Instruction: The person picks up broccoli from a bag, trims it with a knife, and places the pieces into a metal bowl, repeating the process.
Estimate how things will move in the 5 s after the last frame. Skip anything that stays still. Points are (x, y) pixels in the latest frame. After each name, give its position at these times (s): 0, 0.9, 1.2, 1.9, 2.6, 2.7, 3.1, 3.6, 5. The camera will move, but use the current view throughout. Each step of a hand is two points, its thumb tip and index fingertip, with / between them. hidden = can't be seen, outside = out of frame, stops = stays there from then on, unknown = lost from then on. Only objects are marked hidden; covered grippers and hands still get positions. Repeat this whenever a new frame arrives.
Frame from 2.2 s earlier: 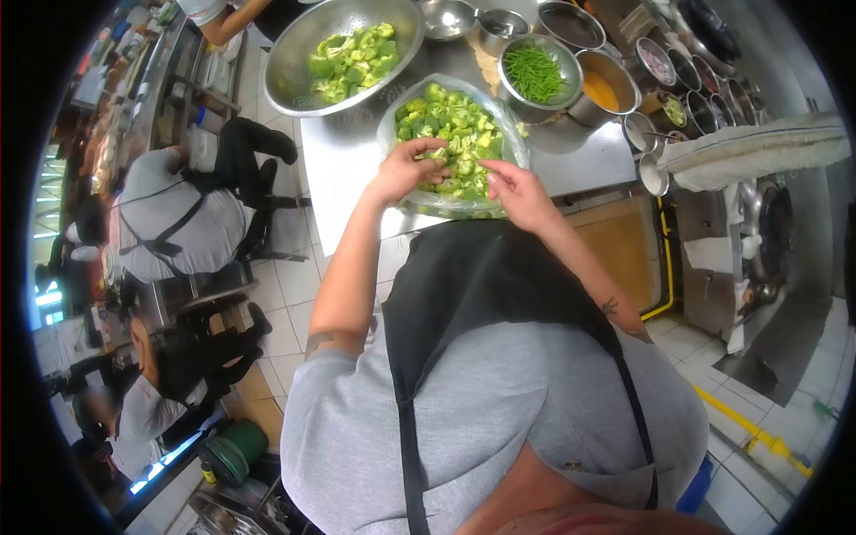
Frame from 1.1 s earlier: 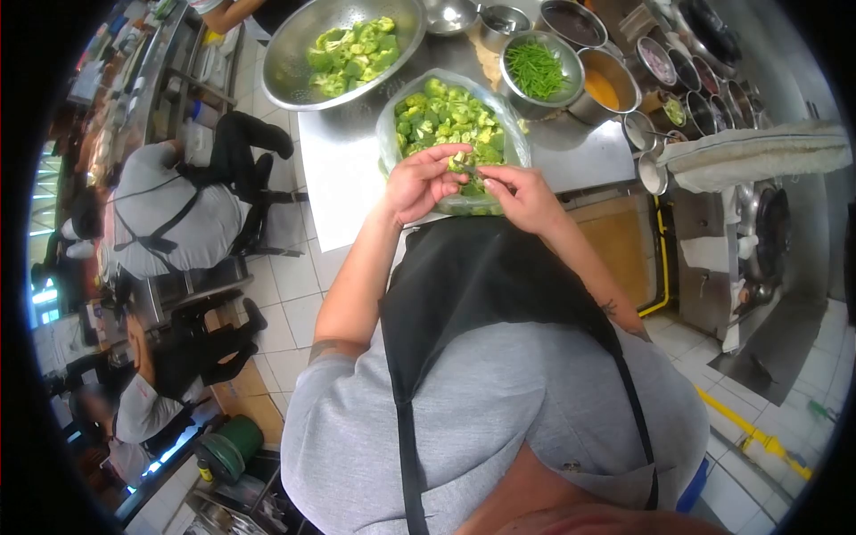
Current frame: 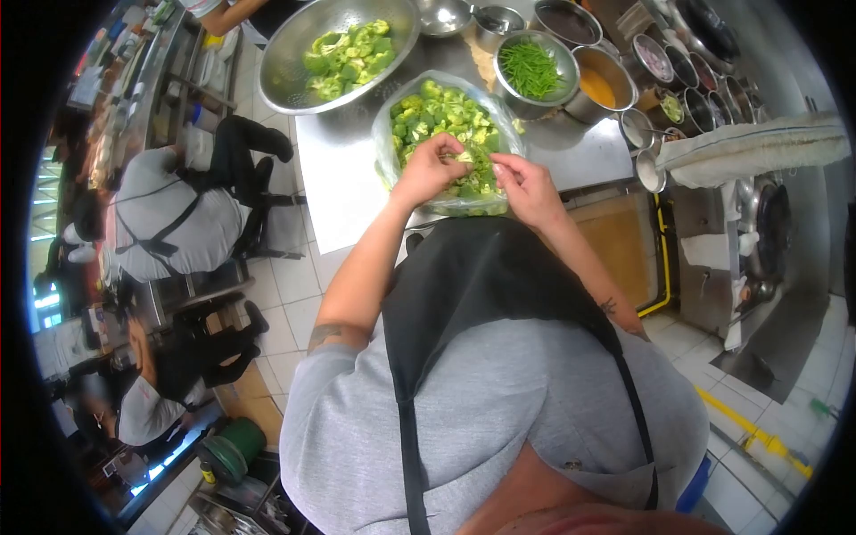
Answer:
small paring knife: (492, 163) (474, 172) (481, 166) (491, 152) (476, 163) (475, 163) (479, 162) (480, 157) (473, 162)
left hand: (470, 165)/(463, 155) (463, 174)/(472, 160) (463, 171)/(476, 162) (449, 164)/(450, 145) (461, 168)/(458, 142) (463, 168)/(463, 140) (457, 162)/(468, 144) (458, 170)/(465, 150) (458, 159)/(463, 149)
right hand: (497, 168)/(492, 160) (481, 180)/(477, 170) (483, 168)/(479, 161) (492, 159)/(483, 144) (484, 170)/(475, 156) (484, 171)/(475, 156) (485, 173)/(476, 157) (484, 166)/(477, 152) (478, 170)/(473, 157)

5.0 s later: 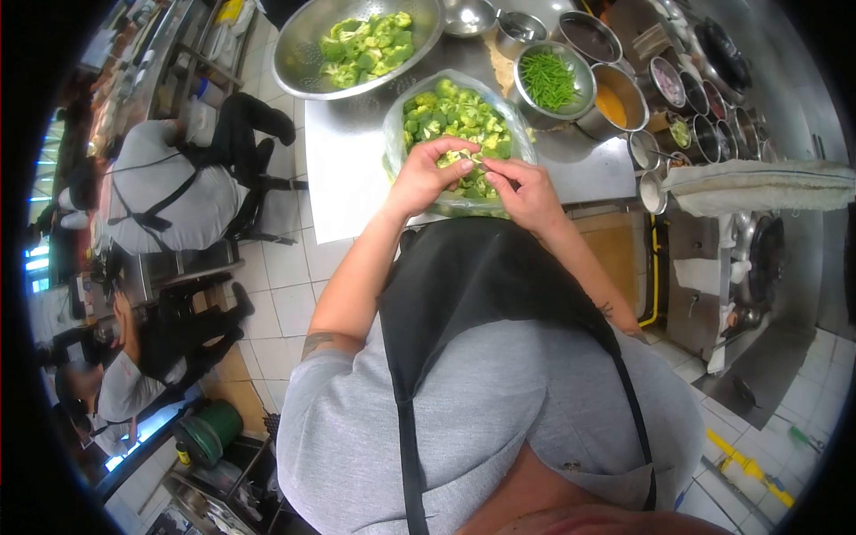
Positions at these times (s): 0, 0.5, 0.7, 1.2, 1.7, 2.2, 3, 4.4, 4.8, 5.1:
small paring knife: (486, 167) (491, 164) (498, 169) (504, 163) (502, 158) (498, 155) (485, 161) (485, 164) (512, 155) (514, 155)
broccoli floret: (467, 158) (463, 157) (466, 177) hidden hidden hidden hidden hidden hidden hidden
broccoli floret: hidden hidden hidden hidden (440, 140) (447, 140) (458, 153) (456, 160) (439, 152) (376, 54)
left hand: (472, 163)/(477, 153) (467, 172)/(478, 152) (478, 188)/(492, 149) (426, 26)/outside (443, 163)/(444, 147) (460, 153)/(444, 123) (469, 169)/(457, 136) (472, 172)/(467, 144) (451, 163)/(446, 133) (397, 68)/(360, 32)
right hand: (490, 176)/(486, 162) (493, 171)/(491, 159) (498, 174)/(497, 158) (509, 174)/(512, 158) (507, 173)/(509, 159) (505, 171)/(504, 157) (491, 175)/(487, 162) (489, 170)/(496, 167) (508, 156)/(511, 157) (509, 158)/(511, 158)

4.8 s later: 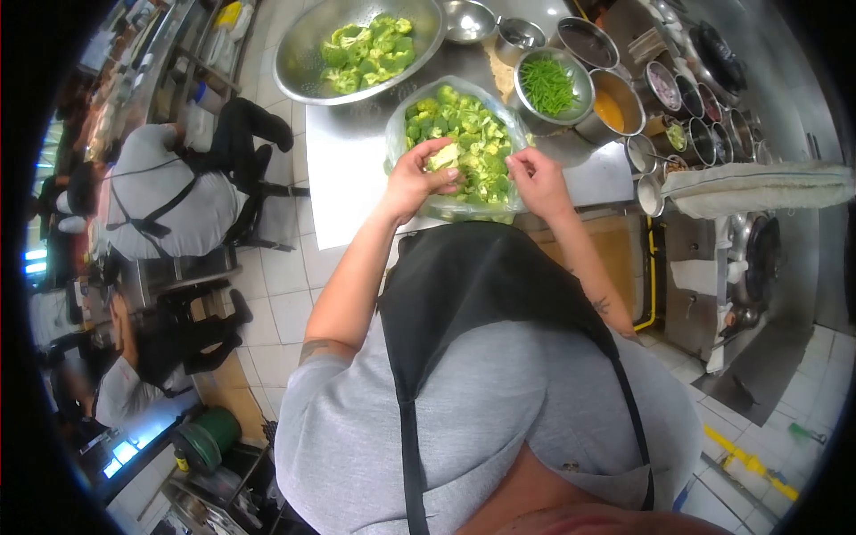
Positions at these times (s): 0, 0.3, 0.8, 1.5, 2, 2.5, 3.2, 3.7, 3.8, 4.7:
small paring knife: (514, 160) (516, 160) (514, 167) (489, 170) (496, 168) (499, 164) (498, 167) (500, 176) (502, 171) (498, 177)
broccoli floret: (443, 158) (382, 60) hidden hidden hidden hidden hidden hidden hidden hidden
left hand: (455, 169)/(449, 139) (402, 73)/(365, 37) (439, 177)/(444, 166) (452, 149)/(456, 147) (477, 172)/(476, 144) (483, 168)/(468, 137) (482, 176)/(475, 144) (487, 179)/(482, 148) (487, 178)/(483, 146) (487, 182)/(488, 153)
right hand: (510, 161)/(513, 162) (511, 163)/(512, 163) (511, 170)/(511, 170) (497, 178)/(492, 176) (508, 175)/(503, 167) (504, 171)/(504, 163) (503, 173)/(503, 165) (501, 183)/(498, 176) stops

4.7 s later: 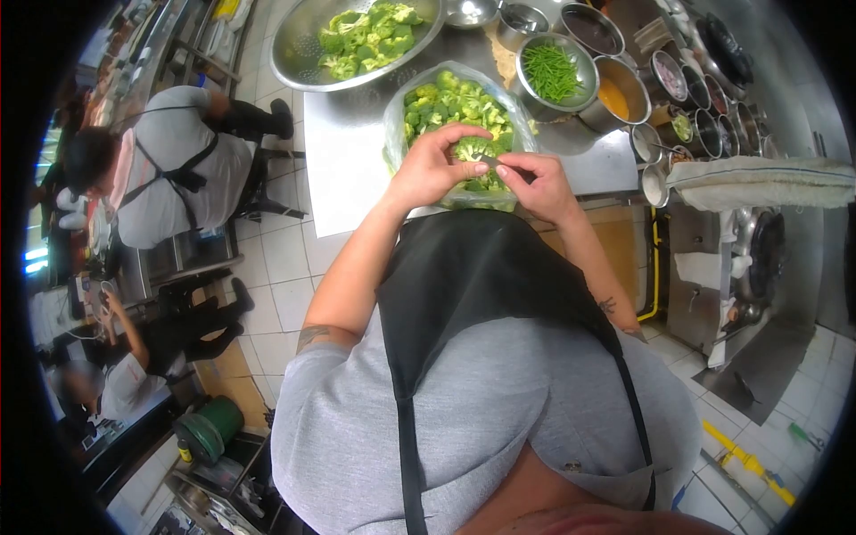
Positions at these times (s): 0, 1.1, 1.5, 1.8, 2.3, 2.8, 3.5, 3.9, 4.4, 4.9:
broccoli floret: (472, 151) (357, 26) hidden hidden hidden hidden hidden hidden hidden hidden
broccoli floret: hidden hidden hidden hidden (455, 136) (462, 149) (472, 152) (475, 149) (479, 144) (481, 144)
left hand: (486, 168)/(488, 139) (385, 23)/(345, 7) (436, 145)/(435, 134) (440, 138)/(440, 130) (452, 138)/(456, 122) (475, 166)/(465, 134) (477, 171)/(480, 139) (484, 166)/(485, 133) (491, 166)/(489, 130) (494, 162)/(493, 128)
right hand: (500, 172)/(497, 162) (501, 170)/(517, 176) (505, 165)/(515, 169) (501, 163)/(509, 170) (498, 164)/(501, 170) (496, 169)/(501, 168) (501, 170)/(500, 169) (498, 164)/(499, 164) (496, 156)/(494, 157) (497, 158)/(492, 159)

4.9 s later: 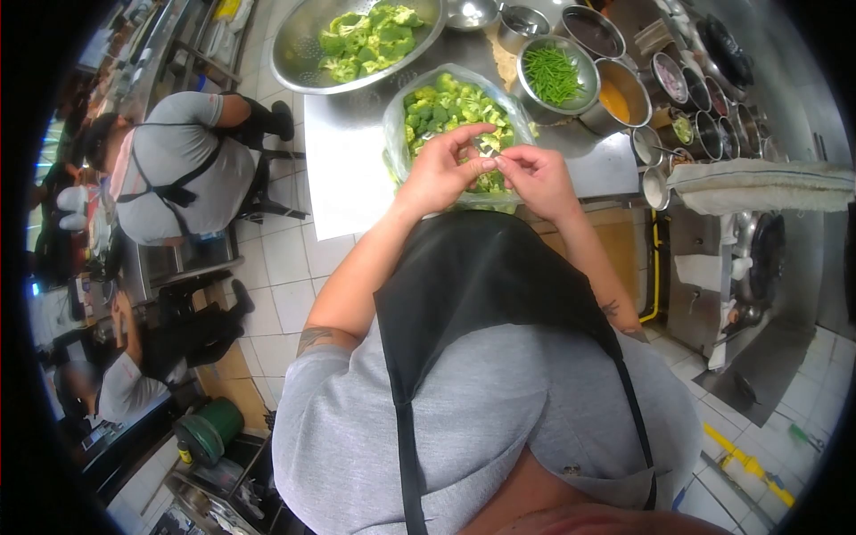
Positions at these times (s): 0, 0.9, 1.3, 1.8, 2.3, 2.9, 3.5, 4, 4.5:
small paring knife: (499, 156) (499, 163) (493, 173) (489, 173) (504, 166) (491, 157) (490, 149) (486, 156) (490, 160)
broccoli floret: (481, 147) (478, 154) (473, 164) (466, 167) (468, 158) (362, 34) hidden hidden hidden
left hand: (494, 165)/(494, 131) (493, 171)/(488, 146) (487, 183)/(481, 165) (481, 186)/(471, 167) (482, 173)/(468, 151) (396, 35)/(357, 19) (432, 165)/(431, 155) (462, 163)/(457, 153) (468, 164)/(468, 138)
right hand: (498, 161)/(493, 162) (496, 169)/(493, 168) (491, 180)/(487, 180) (486, 175)/(484, 182) (502, 154)/(505, 182) (491, 173)/(490, 156) (492, 163)/(494, 164) (487, 169)/(489, 169) (496, 168)/(493, 152)

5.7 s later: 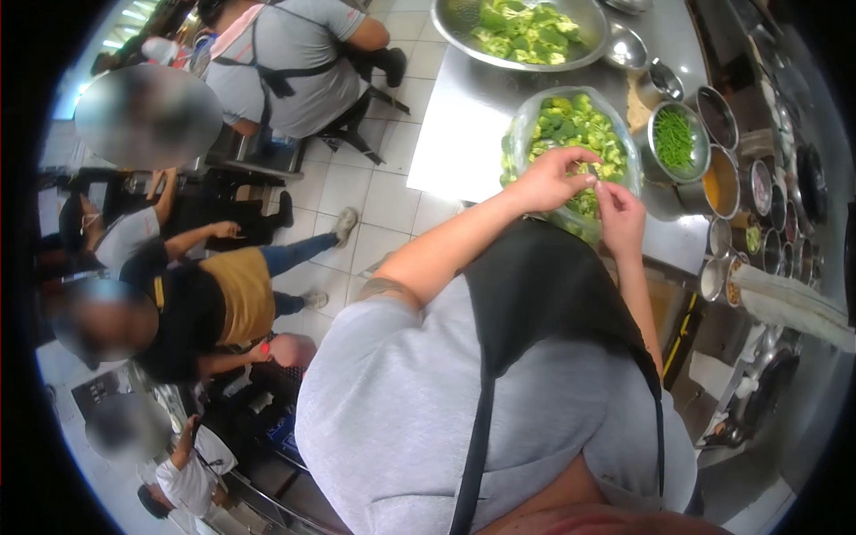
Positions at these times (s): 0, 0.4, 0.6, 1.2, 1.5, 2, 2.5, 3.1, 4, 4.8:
broccoli floret: (584, 170) (582, 167) (588, 167) (597, 170) (570, 132) hidden hidden hidden hidden hidden
broccoli floret: hidden hidden hidden hidden hidden hidden (590, 165) (598, 181) (599, 170) (598, 180)
left hand: (592, 181)/(596, 164) (593, 180)/(595, 160) (594, 180)/(596, 162) (601, 185)/(602, 168) (584, 143)/(568, 126) (565, 158)/(570, 147) (587, 168)/(595, 155) (598, 197)/(607, 175) (601, 186)/(606, 164) (603, 196)/(605, 175)
right hand: (597, 186)/(594, 186) (595, 185)/(592, 185) (599, 185)/(593, 188) (615, 185)/(614, 208) (604, 190)/(603, 206) (607, 191)/(606, 205) (603, 195)/(599, 201) (611, 197)/(612, 200) (612, 194)/(613, 190) (612, 187)/(607, 209)

